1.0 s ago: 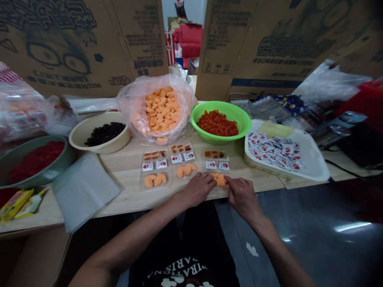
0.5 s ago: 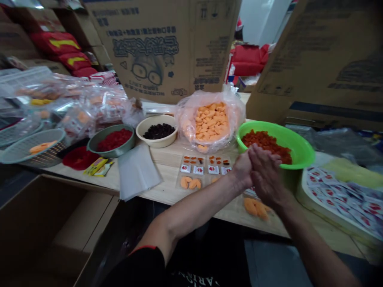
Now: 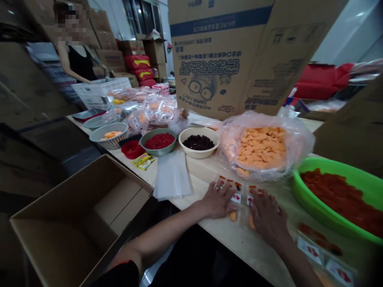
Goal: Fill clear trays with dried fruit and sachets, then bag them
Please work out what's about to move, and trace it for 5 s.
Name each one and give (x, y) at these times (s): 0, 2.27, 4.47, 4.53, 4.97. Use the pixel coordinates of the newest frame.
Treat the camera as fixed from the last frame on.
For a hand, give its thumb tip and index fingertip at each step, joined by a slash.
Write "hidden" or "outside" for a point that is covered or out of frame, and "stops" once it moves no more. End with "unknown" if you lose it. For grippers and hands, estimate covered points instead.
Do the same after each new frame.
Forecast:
clear plastic tray lid: hidden outside (265, 215) (259, 213) (239, 198)
clear plastic tray lid: hidden outside (256, 216) (255, 217) (264, 205)
right hand: (254, 204)/(254, 193) outside unknown

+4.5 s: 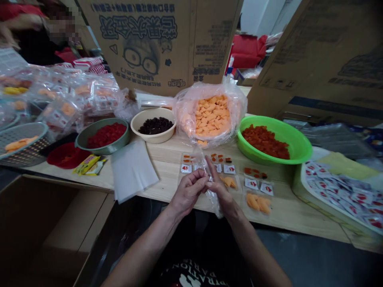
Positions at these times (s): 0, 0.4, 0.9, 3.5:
clear plastic tray lid: (206, 177) (193, 169) (194, 171) (171, 161)
clear plastic tray lid: (210, 179) (219, 165) (223, 171) (212, 169)
left hand: (210, 177)/(208, 180) (198, 169)/(187, 159) (213, 189)/(210, 175) (238, 177)/(234, 160)
right hand: (209, 179)/(208, 156) (213, 173)/(221, 155) (216, 168)/(220, 158) (354, 124)/(355, 107)

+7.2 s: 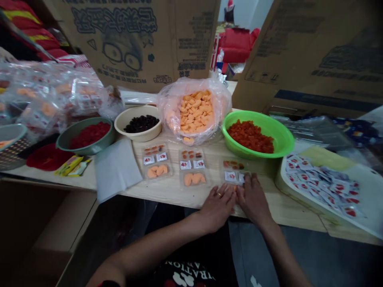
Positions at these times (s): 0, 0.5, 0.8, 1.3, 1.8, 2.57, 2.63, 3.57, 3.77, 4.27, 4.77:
clear tray of dried fruit and sachets: (156, 161) (156, 161) (154, 161) (171, 172) (168, 171) (168, 171) (168, 171) (187, 172) (191, 173) (189, 205) (187, 210)
clear tray of dried fruit and sachets: (193, 167) (203, 175) (209, 176) stops
clear plastic tray lid: (156, 160) (156, 160) (154, 160) (171, 172) (168, 171) (168, 171) (168, 171) (187, 172) (191, 172) (189, 204) (187, 209)
clear plastic tray lid: (193, 167) (203, 174) (209, 175) stops
clear plastic bag: hidden hidden hidden (110, 167) (110, 169) (101, 171) (99, 169) (163, 163) (163, 165) stops
left hand: (231, 211)/(235, 193) (209, 189)/(203, 168) (170, 170)/(166, 157) (134, 181)/(132, 174) (125, 182)/(121, 180) (105, 185)/(111, 177) (104, 184)/(113, 175) (148, 180)/(157, 166) (147, 175)/(157, 163) (161, 183)/(170, 168) (157, 179)/(175, 167)
right hand: (240, 186)/(245, 175) (231, 180)/(242, 162) (181, 174)/(181, 161) (176, 170)/(177, 159) (138, 173)/(132, 167) (133, 176)/(128, 170) (135, 178)/(130, 171) unknown

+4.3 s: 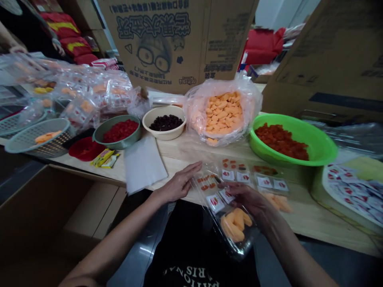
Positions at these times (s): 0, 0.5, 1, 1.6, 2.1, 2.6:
clear tray of dried fruit and sachets: (223, 206) (220, 211) (218, 204) (203, 190) (197, 185) (199, 185)
clear plastic tray lid: (223, 205) (220, 210) (218, 203) (203, 189) (197, 184) (198, 184)
clear plastic bag: (200, 163) (198, 163) (204, 168) (200, 175) (195, 175) (197, 178)
left hand: (191, 181)/(204, 167) (186, 177)/(205, 166) (180, 186)/(208, 176) (178, 187)/(197, 167) (178, 168)/(175, 156) (197, 172)/(195, 168)
right hand: (227, 193)/(221, 186) (223, 196)/(219, 191) (220, 190)/(214, 177) (209, 179)/(206, 165) (205, 176)/(207, 162) (207, 174)/(212, 163)

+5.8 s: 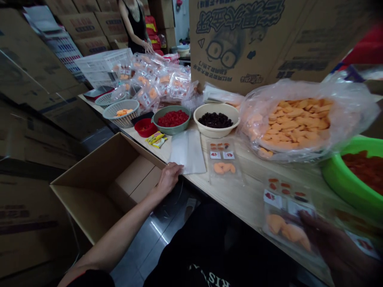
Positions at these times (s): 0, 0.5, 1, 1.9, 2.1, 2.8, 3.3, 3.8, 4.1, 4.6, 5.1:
clear tray of dried fruit and sachets: hidden hidden outside (334, 270) outside (319, 267) (287, 225) (281, 217) (282, 216) (281, 200) (310, 203)
clear plastic tray lid: hidden hidden outside (334, 269) outside (320, 266) (287, 224) (282, 216) (282, 216) (281, 199) (310, 202)
clear plastic bag: (181, 151) (196, 152) (224, 164) (279, 187) (279, 193) (291, 205) (283, 207) (278, 205) (277, 204) (278, 193) (300, 198)
left hand: (182, 169)/(184, 168) (204, 160)/(212, 159) unknown

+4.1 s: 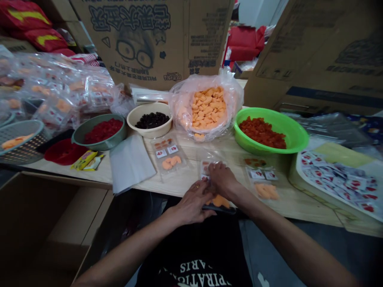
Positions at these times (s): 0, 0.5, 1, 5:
clear tray of dried fruit and sachets: (215, 183) (212, 170) (217, 165) (171, 153)
clear plastic tray lid: (215, 182) (211, 170) (216, 166) (171, 152)
clear plastic bag: (213, 175) (212, 165) (217, 163) (172, 156)
left hand: (216, 215)/(217, 197) (205, 191)/(205, 178) (213, 195)/(221, 181) (218, 185)/(232, 171)
right hand: (214, 178)/(213, 169) (210, 186)/(206, 184) (219, 199)/(210, 203) unknown

